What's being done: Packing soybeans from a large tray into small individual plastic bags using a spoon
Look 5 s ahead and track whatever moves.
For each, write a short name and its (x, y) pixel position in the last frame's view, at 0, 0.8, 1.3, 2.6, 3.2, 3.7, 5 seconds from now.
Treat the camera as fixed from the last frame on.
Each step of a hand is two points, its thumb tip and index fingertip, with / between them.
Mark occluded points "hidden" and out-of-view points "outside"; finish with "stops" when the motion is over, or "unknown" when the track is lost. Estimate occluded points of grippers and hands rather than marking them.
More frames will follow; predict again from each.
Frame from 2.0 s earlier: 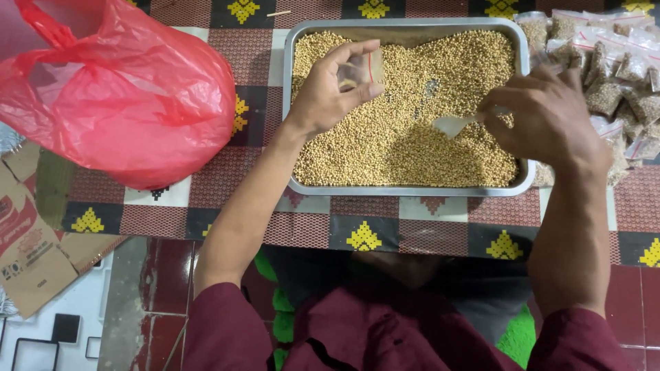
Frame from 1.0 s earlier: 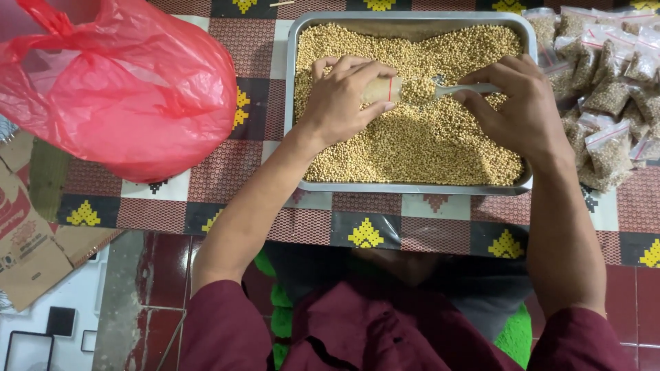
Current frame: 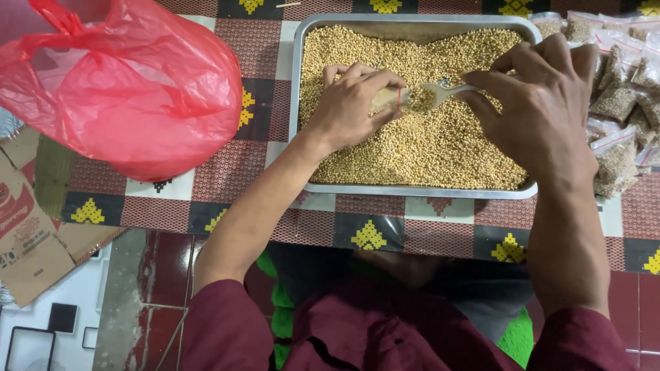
white plastic spoon: (448, 93) (464, 88) (450, 116) (453, 77) (432, 107) stops
small clear zip bag: (387, 98) (388, 96) (388, 68) (388, 89) (411, 76) (438, 52) (430, 85)
left hand: (404, 117)/(404, 89) (403, 115)/(401, 88) (399, 88)/(395, 64) (405, 103)/(394, 75) (425, 83)/(406, 66) (434, 62)/(437, 58) (431, 85)/(432, 86)
right hand: (465, 103)/(473, 85) (496, 111)/(504, 89) (461, 127)/(469, 113) (481, 97)/(482, 86) (426, 118)/(442, 90) (437, 76)/(445, 68) (445, 81)/(445, 81)

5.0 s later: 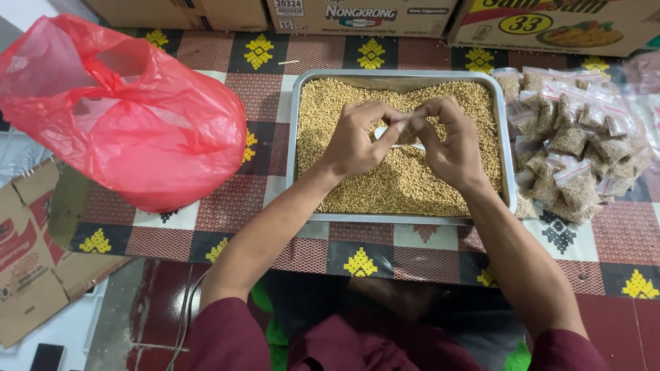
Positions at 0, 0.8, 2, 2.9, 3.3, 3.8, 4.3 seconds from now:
white plastic spoon: (407, 143) (407, 143) (407, 143) (414, 114) (417, 106) (398, 126) (424, 117)
small clear zip bag: (405, 126) (520, 111) hidden hidden hidden hidden hidden
small clear zip bag: hidden hidden hidden (350, 99) (371, 93) (360, 96) (354, 102)
left hand: (405, 126)/(407, 127) (291, 114)/(282, 100) (147, 124)/(137, 126) (339, 105)/(349, 88) (368, 88)/(376, 85) (358, 83)/(359, 75) (376, 108)/(357, 89)
right hand: (418, 123)/(418, 123) (543, 92)/(531, 86) (449, 143)/(453, 132) (449, 113)/(440, 114) (451, 108)/(444, 105) (420, 117)/(418, 118) (455, 112)/(452, 113)

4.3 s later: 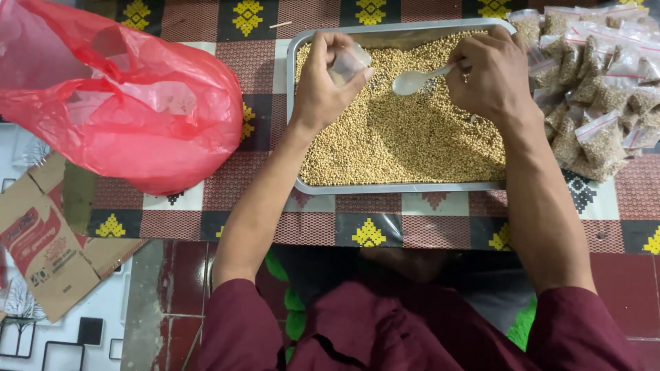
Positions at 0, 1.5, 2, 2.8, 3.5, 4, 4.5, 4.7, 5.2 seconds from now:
white plastic spoon: (429, 75) (424, 73) (420, 78) (415, 73) (444, 68) (414, 104) stops
small clear zip bag: (349, 65) (368, 87) (373, 93) (371, 92) (368, 87) (361, 76) (381, 89) (394, 81) (398, 87)
left hand: (373, 70)/(351, 49) (380, 101)/(378, 68) (382, 108)/(385, 76) (385, 106)/(381, 71) (381, 100)/(378, 71) (373, 79)/(365, 54) (401, 96)/(385, 72) (401, 105)/(393, 59) (400, 99)/(402, 86)
right hand: (463, 67)/(459, 68) (449, 72)/(452, 71) (438, 76)/(442, 75) (437, 64)/(432, 55) (497, 19)/(473, 42) (436, 74)/(447, 85) (403, 120)/(403, 99) (406, 106)/(410, 96) (410, 87)/(418, 77)

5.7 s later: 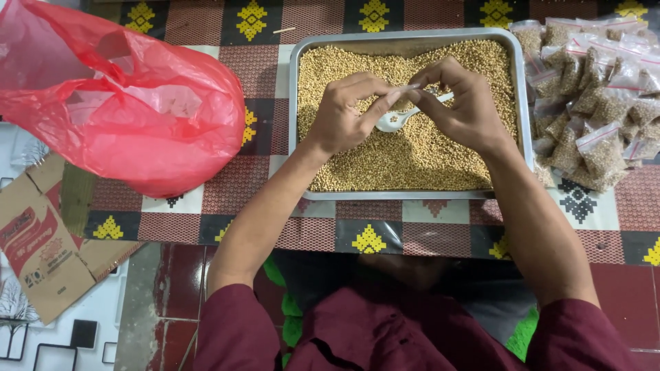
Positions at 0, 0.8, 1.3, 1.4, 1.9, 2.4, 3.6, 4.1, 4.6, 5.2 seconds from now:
white plastic spoon: (411, 111) (411, 111) (411, 111) (411, 111) (411, 111) (411, 111) (423, 85) (439, 83) (444, 80) (418, 113)
small clear zip bag: (400, 97) (403, 101) (556, 56) (629, 51) outside hidden hidden hidden hidden hidden
small clear zip bag: hidden hidden hidden hidden hidden hidden (365, 53) (366, 63) (365, 71) (360, 69)
left hand: (393, 98)/(397, 100) (400, 103)/(401, 102) (237, 82)/(230, 79) (175, 80)/(169, 98) (179, 125)/(164, 98) (153, 112)/(144, 116) (373, 68)/(381, 45) (372, 71)/(376, 67) (374, 77)/(360, 69) (376, 80)/(368, 58)
right hand: (412, 97)/(416, 94) (417, 95)/(422, 97) (579, 56)/(573, 52) (645, 59)/(636, 52) outside outside (441, 92)/(440, 82) (443, 83)/(457, 75) (450, 83)/(462, 74) (414, 122)/(422, 106)

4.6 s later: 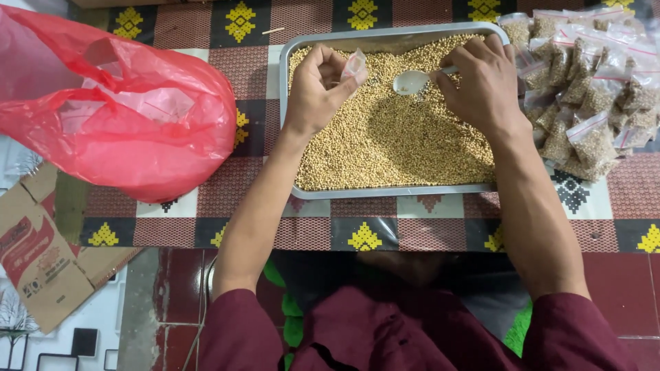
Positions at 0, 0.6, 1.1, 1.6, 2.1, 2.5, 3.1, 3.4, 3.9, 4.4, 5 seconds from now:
white plastic spoon: (433, 75) (408, 109) (419, 84) (413, 83) (408, 79) (405, 69) (399, 57) (425, 86) (409, 120) stops
small clear zip bag: (353, 69) (348, 67) (356, 85) (364, 97) (362, 98) (362, 94) (366, 92) (364, 84) (360, 88) (369, 88) (376, 87)
left hand: (362, 75)/(348, 67) (365, 78)/(355, 55) (372, 96)/(362, 69) (379, 110)/(371, 88) (386, 111)/(374, 84) (384, 107)/(375, 82) (380, 107)/(372, 78) (367, 83)/(368, 72) (372, 93)/(357, 88) (360, 81)/(360, 77) (374, 94)/(376, 90)
right hand: (439, 78)/(450, 69) (405, 118)/(412, 102) (423, 90)/(431, 78) (417, 91)/(431, 78) (412, 86)/(422, 71) (404, 74)/(418, 54) (412, 51)/(417, 44) (432, 82)/(445, 79) (397, 125)/(398, 100) (374, 111)/(381, 105) (389, 87)/(394, 86)

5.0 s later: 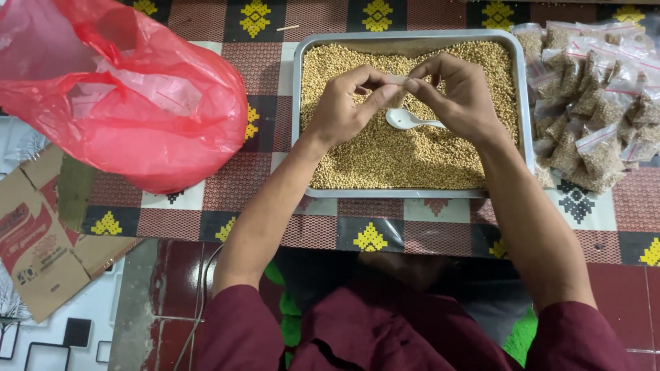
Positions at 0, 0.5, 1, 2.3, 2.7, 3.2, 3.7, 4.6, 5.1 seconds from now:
white plastic spoon: (425, 123) (425, 123) (425, 123) (425, 123) (425, 123) (425, 123) (430, 120) (441, 79) (438, 90)
small clear zip bag: (395, 88) (394, 90) (394, 92) (616, 54) hidden hidden hidden hidden hidden
small clear zip bag: hidden hidden hidden hidden hidden (133, 98) (143, 78) (373, 49) (380, 72)
left hand: (393, 94)/(394, 90) (390, 93)/(390, 94) (390, 89)/(391, 93) (178, 111)/(165, 96) (178, 115)/(165, 94) (150, 105)/(149, 103) (133, 102)/(124, 74) (397, 61)/(373, 46) (396, 83)/(392, 55)
right hand: (408, 88)/(413, 87) (397, 93)/(407, 94) (399, 90)/(411, 92) (641, 52)/(638, 46) (595, 74)/(590, 70) (498, 95)/(502, 93) (452, 122)/(453, 115) (472, 75)/(469, 72) (453, 83)/(460, 79)

